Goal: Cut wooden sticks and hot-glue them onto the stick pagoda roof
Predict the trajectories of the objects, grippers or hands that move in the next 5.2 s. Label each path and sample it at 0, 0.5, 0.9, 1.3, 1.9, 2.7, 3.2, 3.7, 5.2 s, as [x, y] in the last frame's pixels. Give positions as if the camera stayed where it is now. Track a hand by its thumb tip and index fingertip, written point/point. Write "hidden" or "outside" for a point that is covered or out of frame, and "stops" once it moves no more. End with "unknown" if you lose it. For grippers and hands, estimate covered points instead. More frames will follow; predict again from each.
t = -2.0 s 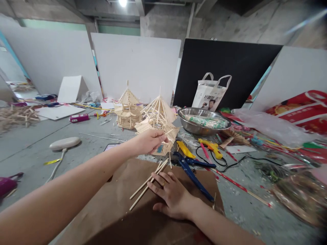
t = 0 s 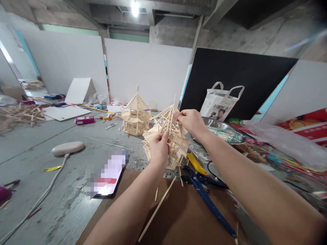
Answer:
left hand: [168, 132]/[168, 138] [170, 131]/[170, 137] [169, 133]/[172, 135] [168, 132]/[172, 134] [167, 134]/[172, 134] [171, 133]/[172, 135] [169, 133]/[172, 135] [171, 132]/[172, 135] [175, 133]/[173, 139]
right hand: [174, 112]/[178, 122] [175, 120]/[170, 115] [176, 123]/[169, 115] [175, 123]/[170, 116] [174, 123]/[170, 116] [174, 124]/[169, 116] [174, 124]/[170, 117] [174, 124]/[170, 117] [177, 126]/[172, 117]

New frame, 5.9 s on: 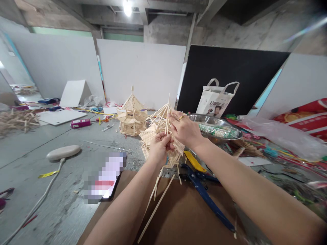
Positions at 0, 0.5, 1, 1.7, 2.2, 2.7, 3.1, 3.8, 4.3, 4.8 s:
wooden stick: [167, 123] [167, 123] [167, 123] [167, 123] [167, 122] [167, 122] [167, 123] [190, 134] [205, 169] [191, 167]
left hand: [173, 134]/[168, 136] [172, 133]/[168, 136] [171, 132]/[169, 137] [170, 131]/[169, 135] [170, 131]/[169, 137] [171, 132]/[167, 136] [172, 133]/[168, 136] [185, 144]/[183, 149] [213, 174]/[207, 173] unknown
right hand: [172, 125]/[168, 114] [172, 125]/[167, 115] [172, 125]/[167, 115] [166, 106]/[165, 104] [166, 107]/[164, 107] [166, 107]/[164, 106] [166, 107]/[164, 106] [199, 108]/[193, 105] [209, 145]/[204, 153] [204, 199]/[210, 199]

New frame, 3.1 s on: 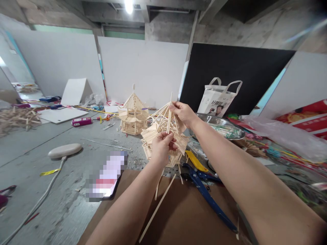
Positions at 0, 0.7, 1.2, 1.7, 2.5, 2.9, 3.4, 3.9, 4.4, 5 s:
wooden stick: [169, 122] [193, 133] [209, 169] [194, 167] [175, 164] [183, 170] [183, 174] stops
blue-handled cutter: [198, 182] [198, 182] [198, 182] [202, 185] [202, 169] [218, 176] [203, 179] [203, 181] [204, 182] [210, 176]
left hand: [174, 133]/[171, 135] [188, 144]/[185, 149] [216, 175]/[211, 174] unknown
right hand: [169, 105]/[166, 105] [202, 107]/[196, 104] [213, 145]/[208, 153] [207, 199]/[212, 200] [202, 191]/[196, 177] [210, 191]/[199, 178] [207, 195]/[202, 171] [208, 197]/[200, 174] [208, 198]/[201, 175] [208, 186]/[206, 173]

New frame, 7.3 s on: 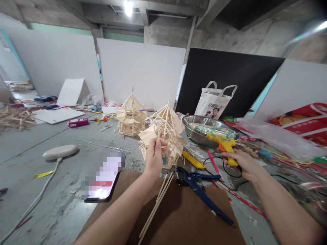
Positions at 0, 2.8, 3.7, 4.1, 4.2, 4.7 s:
wooden stick: [159, 133] [160, 132] [170, 128] stops
yellow hot glue gun: [225, 145] [195, 132] [205, 120] [197, 118] [194, 116] [192, 116]
left hand: [160, 141]/[163, 139] [162, 142]/[164, 141] [171, 139]/[171, 145] stops
right hand: [221, 153]/[224, 153] [186, 141]/[194, 149] [196, 127]/[196, 130] [188, 125]/[191, 128] [185, 123]/[188, 125] [183, 122]/[185, 125]

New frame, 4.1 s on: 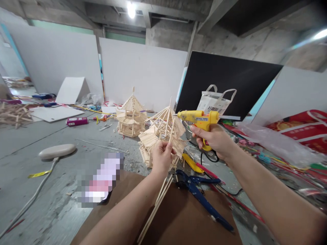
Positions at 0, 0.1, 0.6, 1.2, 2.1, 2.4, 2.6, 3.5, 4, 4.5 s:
yellow hot glue gun: [200, 121] [197, 119] [195, 119] [197, 119] [194, 122] [195, 124] [195, 126] [195, 132] [196, 127] [196, 125]
right hand: [190, 128]/[193, 131] [187, 126]/[190, 128] [185, 125]/[187, 127] [187, 126]/[190, 128] [185, 131]/[188, 133] [187, 132]/[188, 135] [186, 134]/[188, 137] [188, 139]/[192, 144] [187, 136]/[192, 141] [188, 132]/[193, 140]

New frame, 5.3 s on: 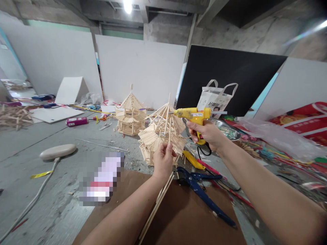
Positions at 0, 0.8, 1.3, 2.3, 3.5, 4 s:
yellow hot glue gun: [196, 116] [227, 154] hidden [233, 154] [240, 162] [238, 165]
right hand: [187, 122]/[192, 129] [221, 155]/[219, 159] unknown

